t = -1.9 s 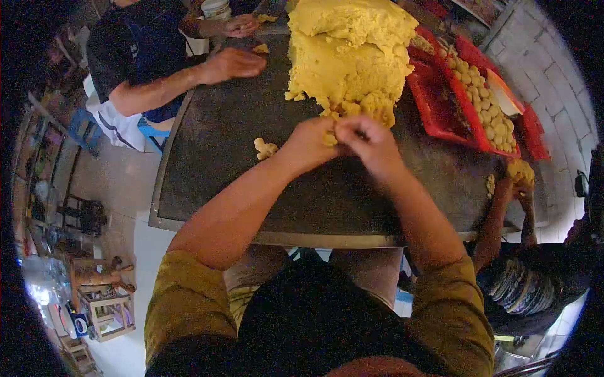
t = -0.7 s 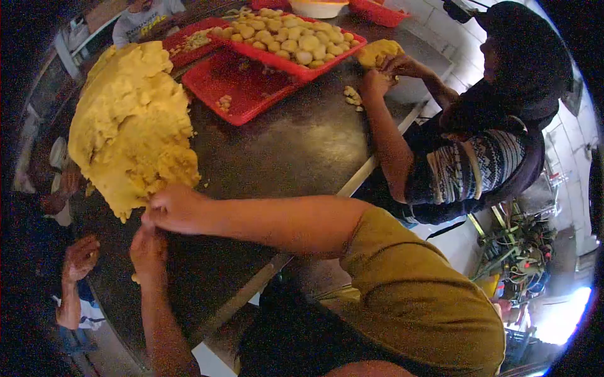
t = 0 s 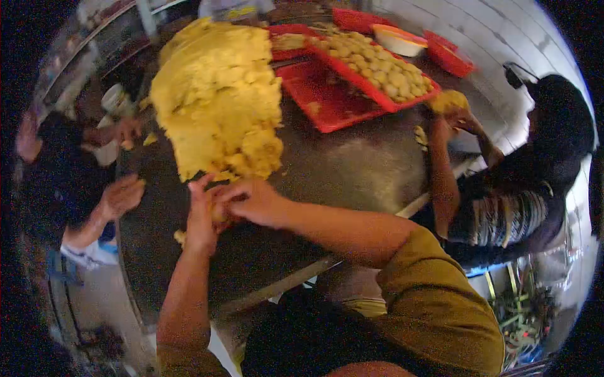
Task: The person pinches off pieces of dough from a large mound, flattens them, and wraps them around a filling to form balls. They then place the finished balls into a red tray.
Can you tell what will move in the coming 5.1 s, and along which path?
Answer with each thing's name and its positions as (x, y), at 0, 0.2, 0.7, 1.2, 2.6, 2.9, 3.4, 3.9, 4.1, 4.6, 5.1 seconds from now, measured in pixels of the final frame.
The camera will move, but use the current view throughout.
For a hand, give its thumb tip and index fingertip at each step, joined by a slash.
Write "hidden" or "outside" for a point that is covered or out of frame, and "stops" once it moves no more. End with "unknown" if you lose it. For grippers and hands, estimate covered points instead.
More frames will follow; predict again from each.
yellow dough ball: (220, 213) (224, 210) (226, 195) (239, 200) (304, 196) (322, 188) (319, 184) (301, 185) (309, 191) (314, 173) hidden
left hand: (192, 183)/(213, 173) (200, 182)/(224, 178) (203, 174)/(225, 174) (231, 187)/(248, 182) (200, 183)/(201, 176) (198, 181)/(203, 175) (200, 178)/(205, 173) (203, 178)/(208, 172) stops
right hand: (227, 209)/(215, 203) (227, 212)/(220, 205) (232, 195)/(228, 186) (235, 180)/(233, 163) (295, 178)/(284, 189) (336, 148)/(304, 181) (344, 144)/(310, 172) (314, 156)/(296, 171) (306, 162)/(295, 183) (318, 152)/(310, 151) (411, 19)/(407, 15)

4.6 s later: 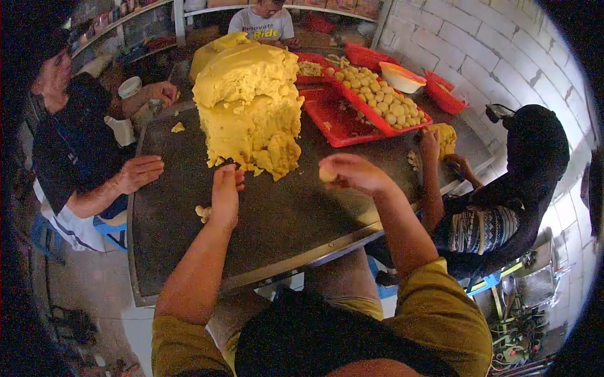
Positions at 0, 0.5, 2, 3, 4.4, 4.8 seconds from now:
left hand: (229, 169)/(235, 167) (229, 168)/(234, 167) (217, 201)/(198, 196) (206, 194)/(200, 194) (201, 188)/(200, 186) (205, 187)/(203, 182)
right hand: (333, 156)/(326, 156) (413, 62)/(410, 59) (275, 172)/(278, 160) (272, 149)/(272, 145) (276, 139)/(275, 151) (285, 130)/(276, 149)

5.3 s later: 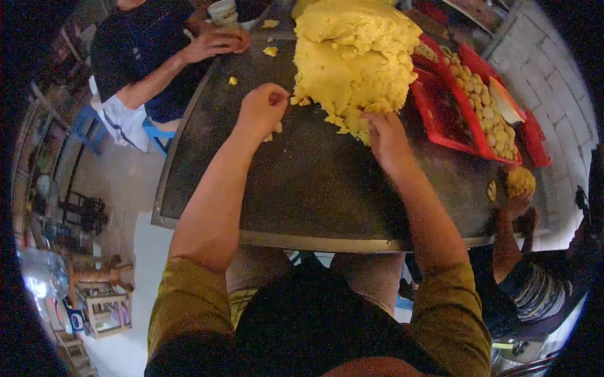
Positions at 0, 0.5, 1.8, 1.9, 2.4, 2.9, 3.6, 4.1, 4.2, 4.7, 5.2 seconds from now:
yellow dough lump: (371, 129) (360, 137) hidden hidden hidden (356, 166) (353, 142) hidden hidden hidden (382, 108)
left hand: (284, 103)/(283, 96) (269, 87)/(273, 77) (265, 77)/(258, 82) (265, 76)/(259, 81) (269, 79)/(263, 82) (274, 78)/(268, 82) (283, 82)/(279, 83) (325, 169)/(310, 159) (328, 180)/(313, 170) (357, 148)/(344, 127) (357, 151)/(354, 122)
right hand: (364, 128)/(368, 115) (350, 126)/(348, 137) (274, 204)/(262, 190) (281, 211)/(267, 200) (297, 207)/(291, 193) (359, 165)/(357, 158) (357, 135)/(355, 129) (352, 143)/(346, 137) (361, 116)/(357, 110) (421, 84)/(395, 101) (384, 93)/(378, 90)

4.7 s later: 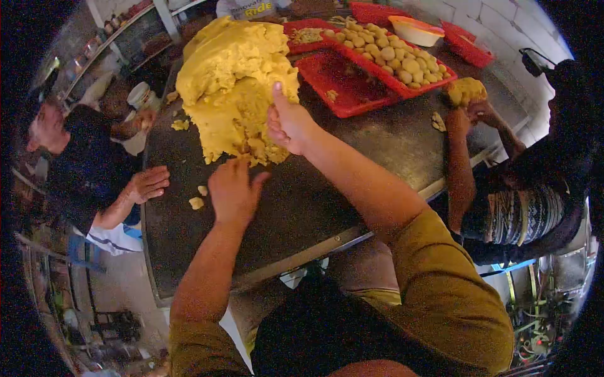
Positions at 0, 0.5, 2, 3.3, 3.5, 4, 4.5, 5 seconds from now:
yellow dough lump: hidden (263, 126) (244, 184) (252, 154) (253, 156) (233, 160) (235, 176) (233, 175)
small pale dough wrapper: hidden (249, 224) (243, 218) (228, 178) (229, 179) (223, 171) hidden hidden
left hand: (262, 173)/(244, 162) (264, 175)/(248, 154) (216, 160)/(211, 154) (244, 176)/(243, 169) (245, 177)/(245, 171) (235, 170)/(236, 165) (236, 184)/(240, 171) (248, 182)/(238, 167)
right hand: (279, 84)/(269, 114) (255, 115)/(253, 114) (232, 205)/(244, 184) (235, 163)/(236, 160) (235, 161)/(236, 158) (233, 168)/(234, 158) (237, 180)/(232, 175) (238, 179)/(231, 173)

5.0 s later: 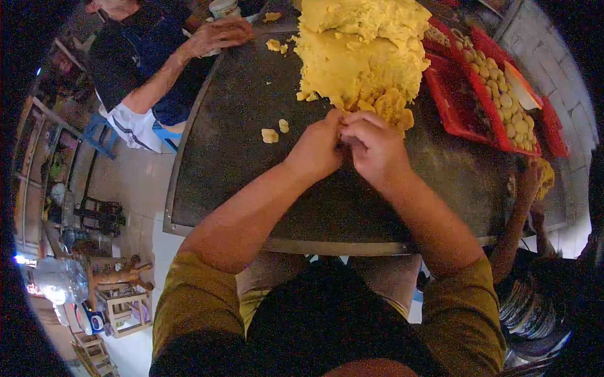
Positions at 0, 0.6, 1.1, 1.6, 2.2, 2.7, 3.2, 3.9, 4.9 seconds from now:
left hand: (349, 146)/(345, 125) (351, 136)/(344, 117) (340, 138)/(334, 118) (334, 141)/(337, 123) (349, 144)/(344, 123) (339, 139)/(343, 122) (338, 134)/(337, 120) (352, 147)/(347, 132) (345, 141)/(342, 130)
right hand: (347, 140)/(345, 130) (349, 132)/(348, 117) (341, 137)/(338, 117) (340, 139)/(333, 122) (347, 136)/(342, 126) (345, 135)/(343, 127) (351, 134)/(340, 119) (348, 136)/(345, 129) (329, 147)/(341, 135)

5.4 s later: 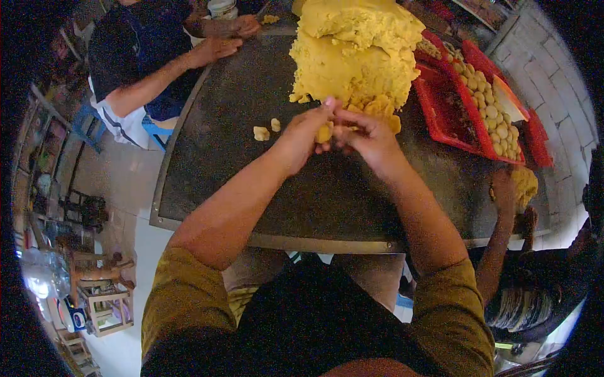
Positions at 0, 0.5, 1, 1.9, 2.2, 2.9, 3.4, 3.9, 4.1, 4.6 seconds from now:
yellow dough lump: (324, 133) (327, 146) (324, 127) hidden hidden (361, 168) (413, 171) (421, 163) (421, 172) (403, 168)
left hand: (328, 99)/(343, 106) (321, 99)/(342, 109) (307, 91)/(331, 106) (355, 128)/(365, 139) (373, 194)/(380, 154) (314, 101)/(323, 106) (316, 108)/(323, 107) stops
right hand: (340, 126)/(336, 121) (329, 144)/(325, 135) (333, 133)/(331, 120) (350, 133)/(357, 91) (405, 128)/(406, 117) (369, 180)/(372, 164) (440, 145)/(408, 156) (445, 146)/(421, 156) (446, 146)/(422, 158) (421, 148)/(400, 156)

